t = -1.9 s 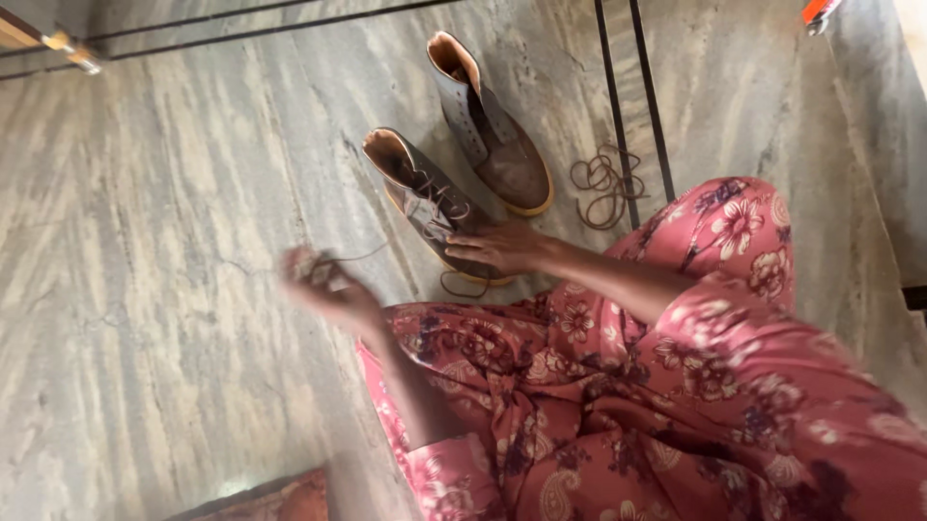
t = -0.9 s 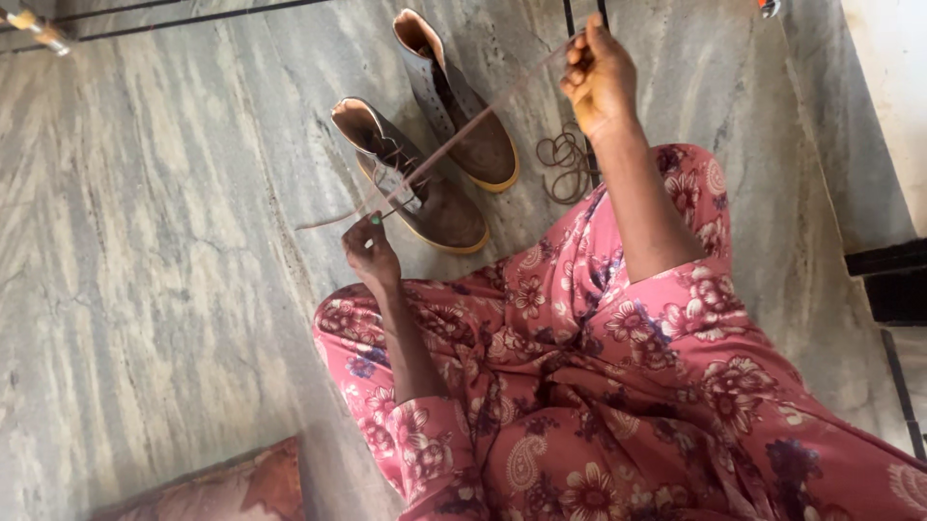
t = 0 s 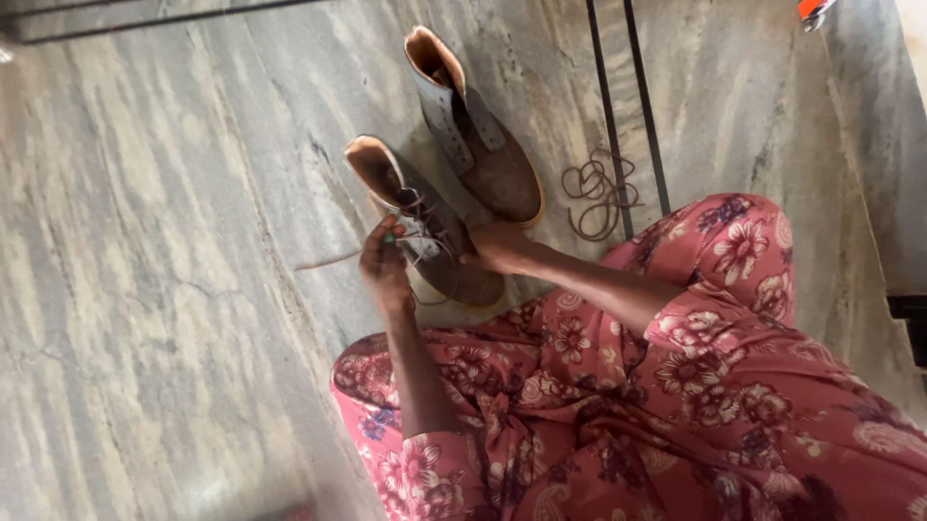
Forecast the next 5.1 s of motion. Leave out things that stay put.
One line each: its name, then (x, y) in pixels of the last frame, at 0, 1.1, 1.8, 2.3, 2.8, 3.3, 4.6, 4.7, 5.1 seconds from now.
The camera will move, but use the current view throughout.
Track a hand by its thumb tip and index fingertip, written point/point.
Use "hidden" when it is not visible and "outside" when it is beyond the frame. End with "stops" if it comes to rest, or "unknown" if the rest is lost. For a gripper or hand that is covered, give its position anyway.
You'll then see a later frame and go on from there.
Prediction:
brown shoelace: (417, 232) (422, 230) (451, 218) (446, 222) (441, 225) stops
left hand: (393, 239)/(388, 218) (442, 242)/(446, 235) (424, 239)/(423, 228) (421, 239)/(421, 235) (432, 232)/(422, 235) (432, 241)/(425, 240) (413, 245)/(405, 242) (415, 246)/(407, 242) (415, 243)/(412, 240)
right hand: (462, 265)/(471, 231) (462, 243)/(462, 233) (591, 94)/(592, 92) unknown

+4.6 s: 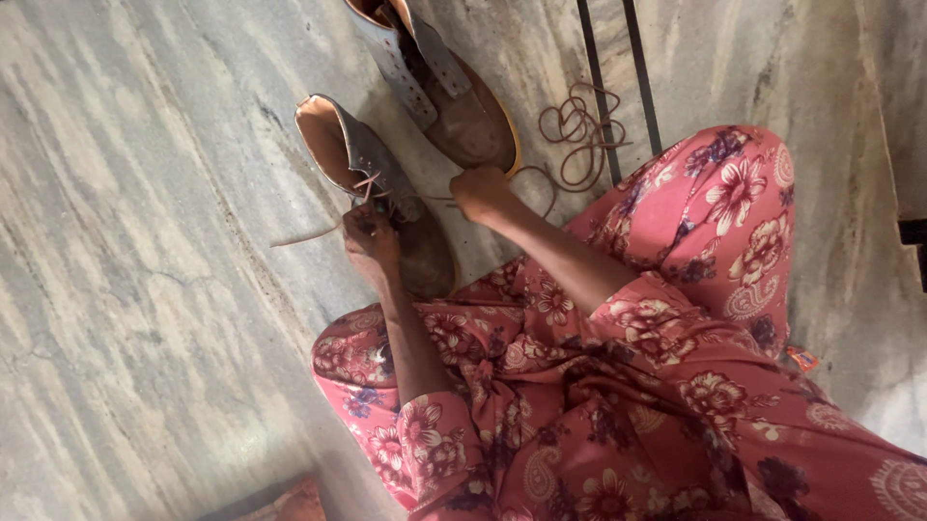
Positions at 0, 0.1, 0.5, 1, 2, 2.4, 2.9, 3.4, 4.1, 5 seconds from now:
brown leather ankle boot: (384, 197) (386, 196) (387, 192) (391, 191) (407, 182) stops
left hand: (375, 210)/(366, 208) (378, 212)/(369, 208) (377, 210)/(373, 206) (388, 205)/(380, 201) (402, 205)/(396, 197) stops
right hand: (465, 198)/(466, 197) (460, 193)/(459, 188) (464, 205)/(462, 198) (415, 182)/(412, 173) (417, 206)/(414, 194) (416, 205)/(414, 195) (418, 205)/(417, 198) (417, 204)/(416, 196) (416, 203)/(413, 193) (416, 207)/(406, 190)

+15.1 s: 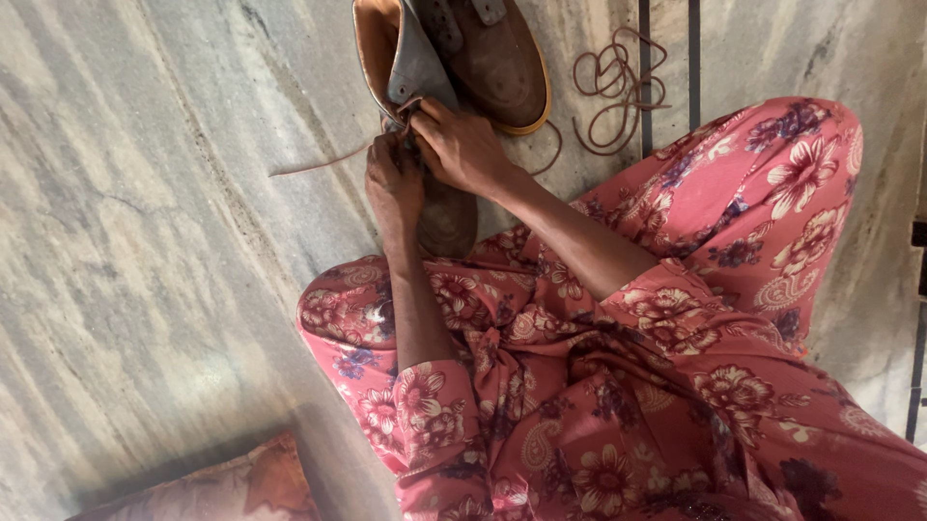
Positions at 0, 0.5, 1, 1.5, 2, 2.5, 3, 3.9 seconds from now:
brown leather ankle boot: (414, 117) (413, 116) (415, 116) (415, 118) (415, 116) (415, 115) (420, 122) (391, 138)
brown shoelace: (404, 113) (403, 112) (404, 112) (404, 113) (404, 112) (405, 112) (405, 135) (366, 160)
left hand: (404, 145)/(398, 137) (401, 145)/(396, 137) (403, 145)/(400, 138) (402, 145)/(400, 138) (403, 147)/(398, 141) (397, 143)/(392, 132) (336, 141)/(343, 134) outside
right hand: (420, 137)/(417, 121) (418, 137)/(415, 121) (419, 136)/(417, 123) (418, 138)/(416, 124) (422, 140)/(416, 123) (418, 137)/(417, 122) (428, 120)/(429, 117) (450, 87)/(466, 72)

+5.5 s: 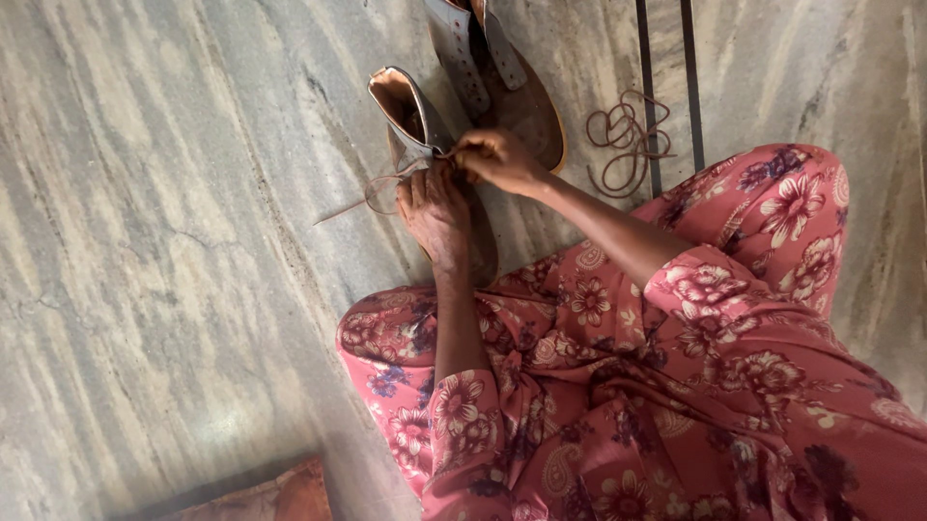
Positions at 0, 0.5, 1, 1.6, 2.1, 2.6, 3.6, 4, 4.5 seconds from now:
brown leather ankle boot: (433, 171) (447, 175) (444, 181) (449, 182) (449, 179) (450, 178) (480, 181) (484, 194) (475, 181)
brown shoelace: (419, 168) (437, 164) (467, 157) (446, 169) (442, 161) (430, 179) (435, 188) (477, 205) (473, 179)
left hand: (445, 173)/(439, 160) (428, 165)/(427, 175) (417, 162)/(413, 165) (420, 169)/(426, 167) (431, 179)/(427, 178) (430, 183)/(418, 162) (190, 367)/(182, 382) (450, 158)/(439, 140) (452, 159)/(458, 144)

